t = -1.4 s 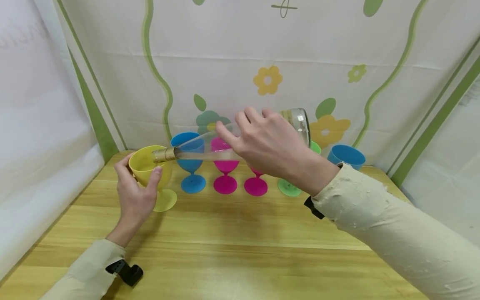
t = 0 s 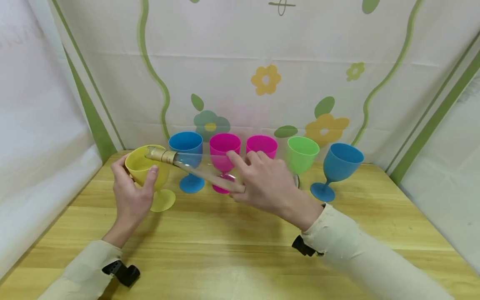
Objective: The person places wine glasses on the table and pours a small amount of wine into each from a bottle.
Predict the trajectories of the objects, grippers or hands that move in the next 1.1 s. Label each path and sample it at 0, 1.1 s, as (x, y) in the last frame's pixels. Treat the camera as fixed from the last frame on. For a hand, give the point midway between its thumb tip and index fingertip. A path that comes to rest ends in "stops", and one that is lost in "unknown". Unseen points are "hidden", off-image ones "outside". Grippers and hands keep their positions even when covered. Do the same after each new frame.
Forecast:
clear glass wine bottle: (227, 177) (248, 168)
right hand: (231, 177) (260, 187)

